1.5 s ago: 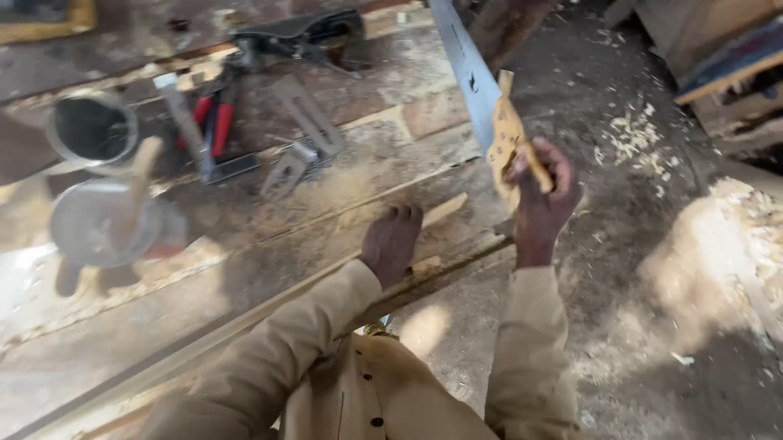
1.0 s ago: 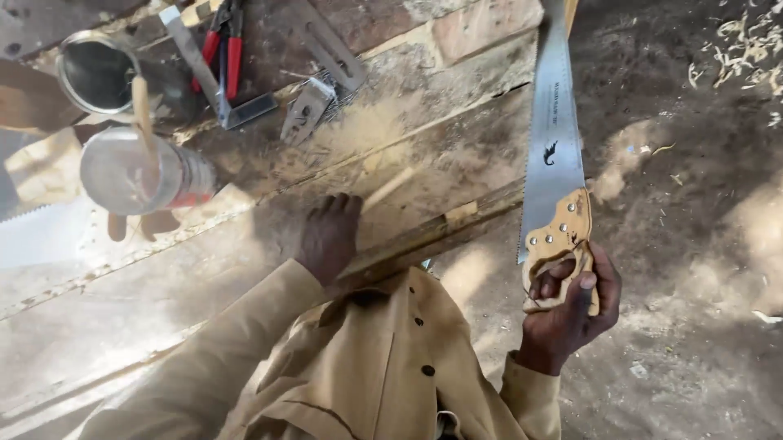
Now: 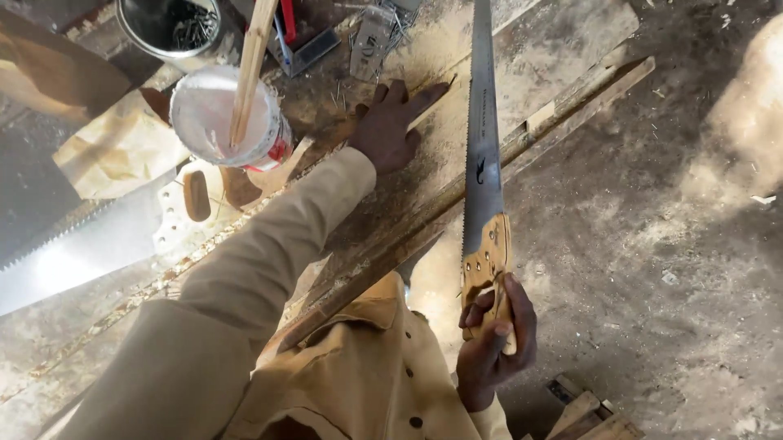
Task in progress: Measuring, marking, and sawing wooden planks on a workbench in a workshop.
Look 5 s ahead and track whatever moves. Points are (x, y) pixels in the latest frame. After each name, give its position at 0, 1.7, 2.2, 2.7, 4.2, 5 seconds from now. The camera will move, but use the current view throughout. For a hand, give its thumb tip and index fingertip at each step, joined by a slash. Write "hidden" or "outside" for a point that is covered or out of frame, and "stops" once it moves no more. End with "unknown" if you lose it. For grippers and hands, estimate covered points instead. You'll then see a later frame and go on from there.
hand saw with wooden handle and black logo: (483, 169) (460, 216) (456, 201) (452, 173) (437, 169) (428, 225)
wooden molding strip: (420, 117) (430, 109) (433, 118) hidden (427, 100) (429, 102)
left hand: (408, 131)/(443, 87) (413, 118)/(448, 89) (420, 115)/(430, 100) unknown
right hand: (504, 319)/(500, 281) (479, 347)/(474, 301) (471, 316)/(472, 278) (470, 242)/(479, 202) (448, 283)/(457, 256) (429, 344)/(441, 319)

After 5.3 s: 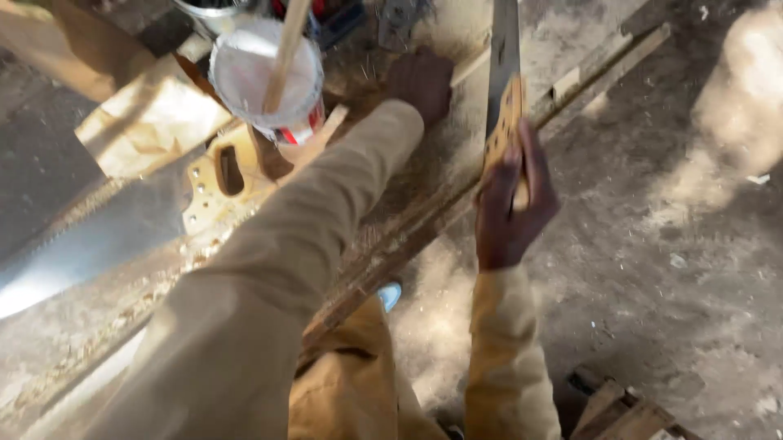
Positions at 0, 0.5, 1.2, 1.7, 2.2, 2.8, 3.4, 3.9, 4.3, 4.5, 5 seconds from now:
hand saw with wooden handle and black logo: (504, 67) (509, 78) (512, 45) (513, 35) (501, 161) (504, 121) (508, 72) (505, 124) (500, 147) (511, 95) (508, 135)
wooden molding strip: (462, 73) (466, 73) (463, 72) (465, 80) (469, 73) (468, 75) (467, 67) (468, 74) (466, 71) (478, 69) (470, 76)
right hand: (517, 172)/(530, 142) (521, 180)/(533, 155) (523, 153)/(532, 125) (515, 122)/(528, 87) (509, 281)/(514, 250) (517, 227)/(525, 201) (506, 182)/(516, 168) (516, 238)/(521, 215) (508, 273)/(519, 244) (510, 202)/(518, 186) (515, 238)/(525, 221)

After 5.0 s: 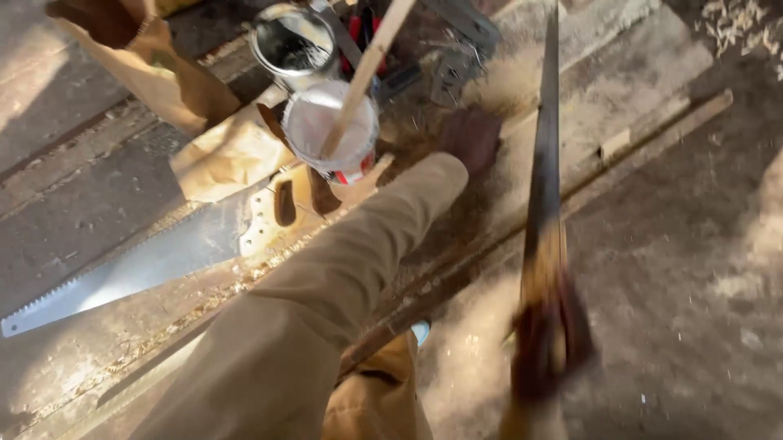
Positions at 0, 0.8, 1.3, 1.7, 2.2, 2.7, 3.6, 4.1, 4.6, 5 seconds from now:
hand saw with wooden handle and black logo: (543, 189) (569, 106) (548, 115) (554, 142) (547, 187) (541, 206) (555, 129) (572, 119) (565, 112) (545, 216)
wooden molding strip: (511, 126) (512, 112) (505, 145) (517, 124) (510, 129) (510, 97) (503, 113) (510, 123) stops
left hand: (494, 133)/(493, 128) (492, 134)/(484, 131) (492, 137)/(487, 131) (495, 135)/(492, 133) (489, 134)/(488, 133) (491, 129)/(485, 126) (489, 132)/(479, 131) (486, 134)/(478, 136) (486, 129)/(485, 127) (494, 139)/(484, 137)
right hand: (545, 292)/(556, 275) (566, 197)/(576, 165) (557, 178)/(565, 145) (549, 233)/(555, 218) (549, 291)/(557, 273) (552, 341)/(547, 307) (559, 245)/(558, 218) (574, 213)/(576, 185) (567, 194)/(572, 169) (545, 317)/(551, 304)

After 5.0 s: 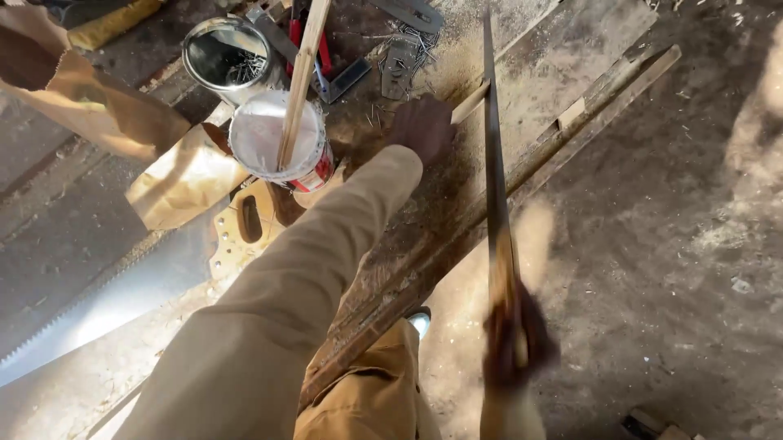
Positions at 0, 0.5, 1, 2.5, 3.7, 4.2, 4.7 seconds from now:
hand saw with wooden handle and black logo: (497, 196) (493, 218) (494, 213) (503, 133) (487, 206) (490, 181) (497, 180)
left hand: (449, 124)/(439, 124) (450, 123)/(440, 116) (442, 130)/(443, 127) (443, 127)/(440, 124) (449, 115)/(451, 111) stops
right hand: (509, 294)/(513, 280) (513, 347)/(516, 316) (513, 346)/(512, 322) (513, 233)/(515, 208) (505, 322)/(511, 292) (509, 306)/(511, 277) (510, 296)/(515, 268)

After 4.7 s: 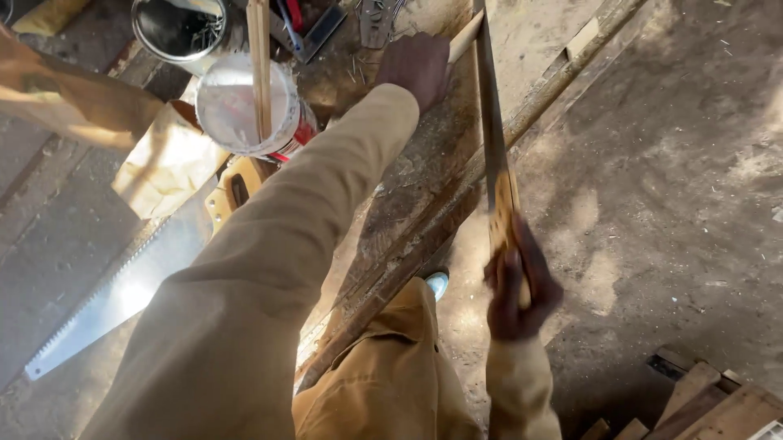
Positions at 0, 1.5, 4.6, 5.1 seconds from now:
hand saw with wooden handle and black logo: (492, 128) (499, 192) hidden hidden
wooden molding strip: (459, 45) (459, 36) hidden outside
right hand: (512, 254)/(516, 224) (517, 336)/(520, 303) unknown

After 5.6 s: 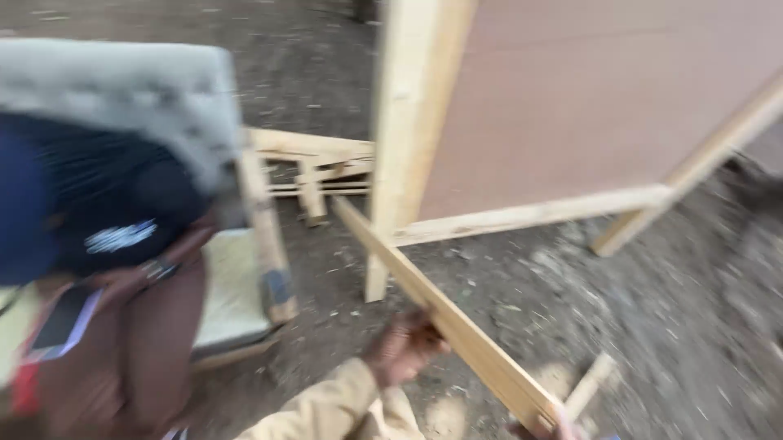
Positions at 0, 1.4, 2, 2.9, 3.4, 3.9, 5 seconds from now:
wooden molding strip: (440, 312) outside outside outside outside outside outside
left hand: (434, 311)/(439, 313) outside outside outside outside outside outside
right hand: (536, 412)/(543, 390) outside outside outside outside outside outside

